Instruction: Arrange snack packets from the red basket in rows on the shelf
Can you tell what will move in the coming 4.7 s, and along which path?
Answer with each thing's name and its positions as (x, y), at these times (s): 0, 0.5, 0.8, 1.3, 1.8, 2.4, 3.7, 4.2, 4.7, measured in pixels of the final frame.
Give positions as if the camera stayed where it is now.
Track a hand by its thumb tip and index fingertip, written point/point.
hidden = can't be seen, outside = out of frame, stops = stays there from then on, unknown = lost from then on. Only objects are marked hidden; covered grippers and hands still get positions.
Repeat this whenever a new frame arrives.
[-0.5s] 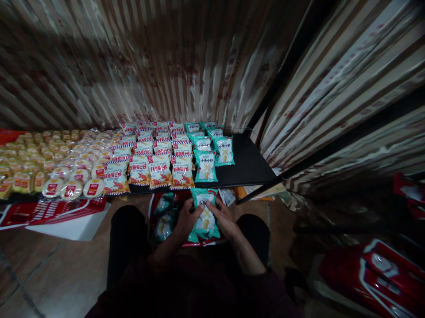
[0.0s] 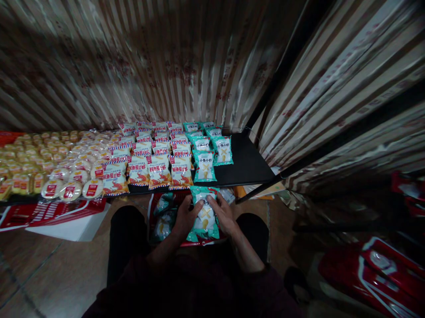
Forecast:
teal snack packet: (205, 213) (212, 205) (212, 203) (207, 195) (212, 193) (216, 191) (216, 197) (213, 198) (212, 195)
left hand: (203, 201)/(200, 200) (205, 208)/(201, 198) (202, 208)/(201, 202) (198, 201)/(200, 199) (198, 200)/(197, 192) (213, 210)/(216, 194) (216, 208)/(212, 197) (216, 207)/(211, 198) (214, 205)/(209, 194)
right hand: (209, 196)/(206, 194) (217, 188)/(215, 190) (218, 187)/(216, 189) (216, 192)/(211, 187) (218, 190)/(215, 187) (222, 191)/(220, 187) (230, 199)/(225, 191) (221, 203)/(216, 192) (223, 202)/(218, 192)

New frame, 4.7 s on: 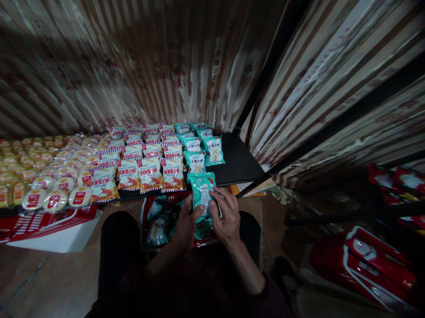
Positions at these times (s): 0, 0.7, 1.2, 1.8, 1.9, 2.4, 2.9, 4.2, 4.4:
teal snack packet: (203, 197) (204, 195) (206, 192) (217, 187) (219, 188) (226, 185) (231, 188) (228, 183) (228, 182)
left hand: (205, 207)/(200, 195) (202, 202)/(203, 192) (205, 198)/(206, 189) (213, 196)/(214, 185) (214, 197)/(214, 184) (227, 201)/(225, 186) (225, 192)/(218, 180) (227, 188)/(219, 180) (227, 188)/(219, 180)
right hand: (213, 203)/(208, 193) (215, 202)/(215, 189) (217, 199)/(216, 189) (222, 201)/(226, 184) (222, 202)/(228, 184) (228, 200)/(234, 185) (237, 195)/(235, 184) (236, 178)/(230, 177) (236, 177)/(229, 176)

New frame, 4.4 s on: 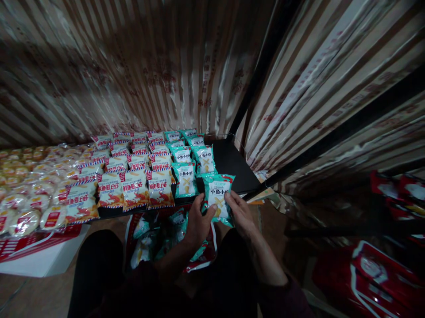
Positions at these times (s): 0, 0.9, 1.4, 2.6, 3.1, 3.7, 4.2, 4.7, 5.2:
teal snack packet: (218, 199) (217, 188) (220, 181) (211, 170) stops
left hand: (217, 206)/(208, 194) (206, 195)/(205, 189) (212, 187)/(208, 179) (213, 190)/(206, 174) stops
right hand: (224, 194)/(218, 192) (225, 184)/(220, 182) (226, 183)/(222, 179) (217, 175)/(216, 170) (216, 175)/(216, 169) (215, 165)/(215, 159) (215, 165)/(214, 161) stops

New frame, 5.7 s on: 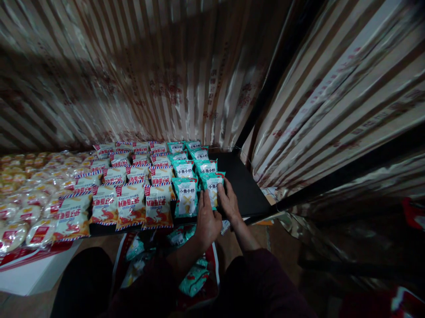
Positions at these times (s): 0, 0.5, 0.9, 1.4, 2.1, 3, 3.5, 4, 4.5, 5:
left hand: (215, 215)/(206, 191) (216, 218)/(208, 193) (214, 224)/(211, 198) (191, 175)/(190, 161) (193, 167)/(192, 158) (217, 215)/(220, 195) (228, 197)/(224, 178) (225, 195)/(222, 178) (226, 201)/(224, 182) (220, 234)/(221, 215)
right hand: (220, 184)/(222, 178) (224, 187)/(227, 179) (219, 194)/(228, 182) (204, 187)/(210, 172) (203, 183)/(207, 171) (233, 174)/(225, 168) (229, 157)/(214, 157) (225, 156)/(209, 157) (238, 168)/(223, 167) (238, 201)/(225, 194)

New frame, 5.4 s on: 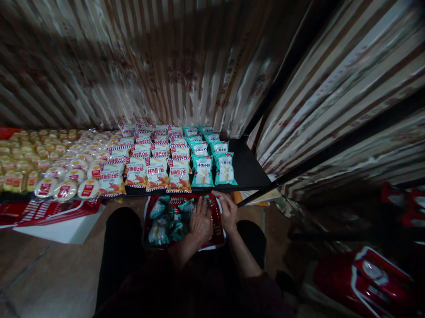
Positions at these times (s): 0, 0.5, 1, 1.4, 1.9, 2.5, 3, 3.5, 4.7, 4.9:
teal snack packet: (187, 210) (187, 210) (187, 216) (186, 215) (191, 214) (192, 217) (200, 205) (203, 211) (201, 190) (200, 187)
left hand: (210, 218)/(210, 209) (191, 233)/(187, 224) (184, 225)/(184, 215) (186, 210)/(185, 211) (190, 212)/(189, 209) (190, 208)/(188, 203) (203, 214)/(199, 205) (200, 218)/(198, 207) (196, 202)/(194, 192) (196, 200)/(193, 190)
right hand: (222, 197)/(214, 193) (195, 219)/(195, 221) (195, 213)/(193, 211) (195, 214)/(194, 206) (194, 215)/(194, 206) (196, 221)/(192, 210) (205, 208)/(201, 203) (208, 203)/(205, 198) (212, 198)/(210, 187) (208, 202)/(209, 188)

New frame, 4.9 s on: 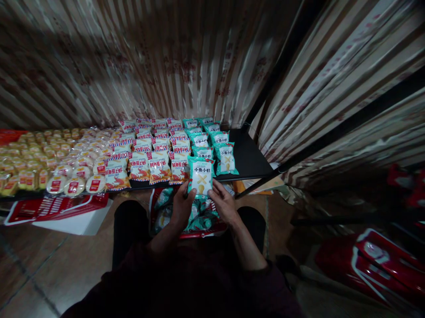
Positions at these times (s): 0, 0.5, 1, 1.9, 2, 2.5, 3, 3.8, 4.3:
teal snack packet: (201, 178) (203, 181) (204, 182) (198, 185) (199, 185) (209, 184) (222, 181) (233, 180) (237, 176)
left hand: (197, 189)/(195, 181) (200, 193)/(198, 186) (198, 195)/(196, 182) (205, 196)/(202, 188) (205, 196)/(203, 187) (212, 196)/(213, 184) (225, 189)/(224, 181) (235, 188)/(232, 182) (237, 182)/(236, 178)
right hand: (210, 192)/(210, 179) (211, 192)/(210, 179) (207, 194)/(214, 178) (208, 202)/(204, 186) (209, 201)/(204, 187) (214, 199)/(215, 182) (227, 190)/(237, 174) (241, 176)/(246, 170) (245, 174)/(252, 167)

